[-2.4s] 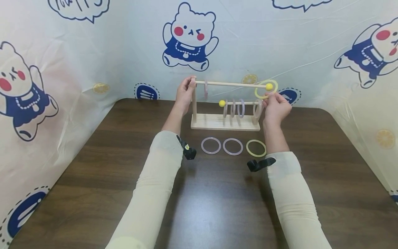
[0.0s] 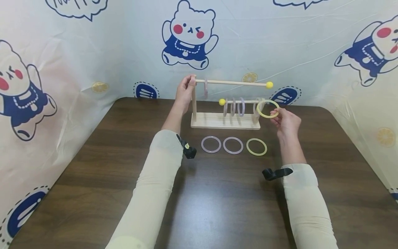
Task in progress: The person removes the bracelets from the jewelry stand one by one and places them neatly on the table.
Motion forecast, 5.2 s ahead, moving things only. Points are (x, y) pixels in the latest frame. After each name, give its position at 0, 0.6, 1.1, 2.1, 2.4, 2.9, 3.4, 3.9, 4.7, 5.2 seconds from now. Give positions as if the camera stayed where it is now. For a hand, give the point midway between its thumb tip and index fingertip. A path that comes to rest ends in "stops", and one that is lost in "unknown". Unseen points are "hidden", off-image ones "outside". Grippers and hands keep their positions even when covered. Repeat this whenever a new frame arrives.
yellow bracelet: (268, 109) (271, 117) (277, 124) (280, 139) (280, 142) (282, 145) (282, 147) stops
right hand: (271, 109) (274, 115) (279, 119) (281, 133) (281, 137) (285, 142) (285, 145) (285, 147) (282, 141) (267, 126)

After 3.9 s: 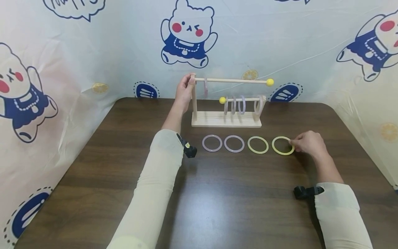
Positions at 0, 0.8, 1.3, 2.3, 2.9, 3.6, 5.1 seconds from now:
right hand: (286, 145) (283, 139) (268, 124) (246, 104) (229, 93) (216, 89) (198, 88)

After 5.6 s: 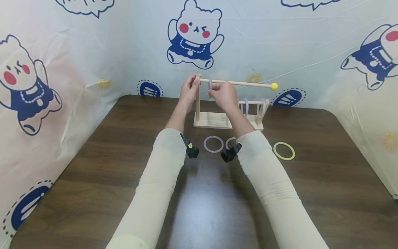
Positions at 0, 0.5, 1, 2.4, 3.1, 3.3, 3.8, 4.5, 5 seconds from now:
pale pink bracelet: (210, 89) (212, 88) (214, 88) (224, 87) (229, 86) (232, 87) (236, 87) (240, 87) (243, 86)
right hand: (203, 89) (206, 88) (209, 88) (220, 88) (226, 88) (229, 88) (233, 87) (238, 88) (242, 88)

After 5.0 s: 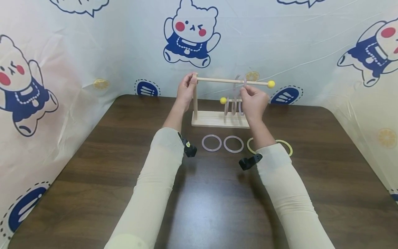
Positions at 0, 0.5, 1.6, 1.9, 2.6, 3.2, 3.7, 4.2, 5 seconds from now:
pale pink bracelet: (240, 84) (244, 85) (252, 84) (256, 84) (261, 84) (267, 86) (271, 88) (271, 93) (270, 99)
right hand: (238, 86) (242, 87) (251, 88) (254, 88) (258, 88) (263, 90) (268, 92) (270, 97) (269, 101)

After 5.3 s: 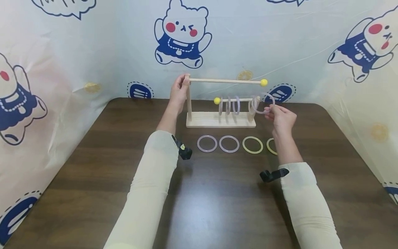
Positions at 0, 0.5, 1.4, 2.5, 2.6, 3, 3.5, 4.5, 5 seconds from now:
pale pink bracelet: (264, 103) (265, 108) (270, 115) (278, 124) (279, 125) (283, 127) (291, 131) (301, 142) (301, 146)
right hand: (265, 105) (266, 110) (272, 117) (280, 125) (282, 126) (286, 129) (294, 132) (307, 142) (307, 145)

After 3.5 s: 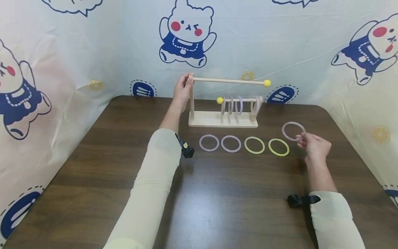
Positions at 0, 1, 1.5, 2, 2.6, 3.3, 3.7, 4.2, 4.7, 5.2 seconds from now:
pale pink bracelet: (294, 131) (304, 142) (304, 147) (302, 148) (304, 149) stops
right hand: (296, 133) (309, 143) (310, 146) (307, 151) (314, 149) (303, 132) (287, 125) (268, 118) (254, 112) (242, 108)

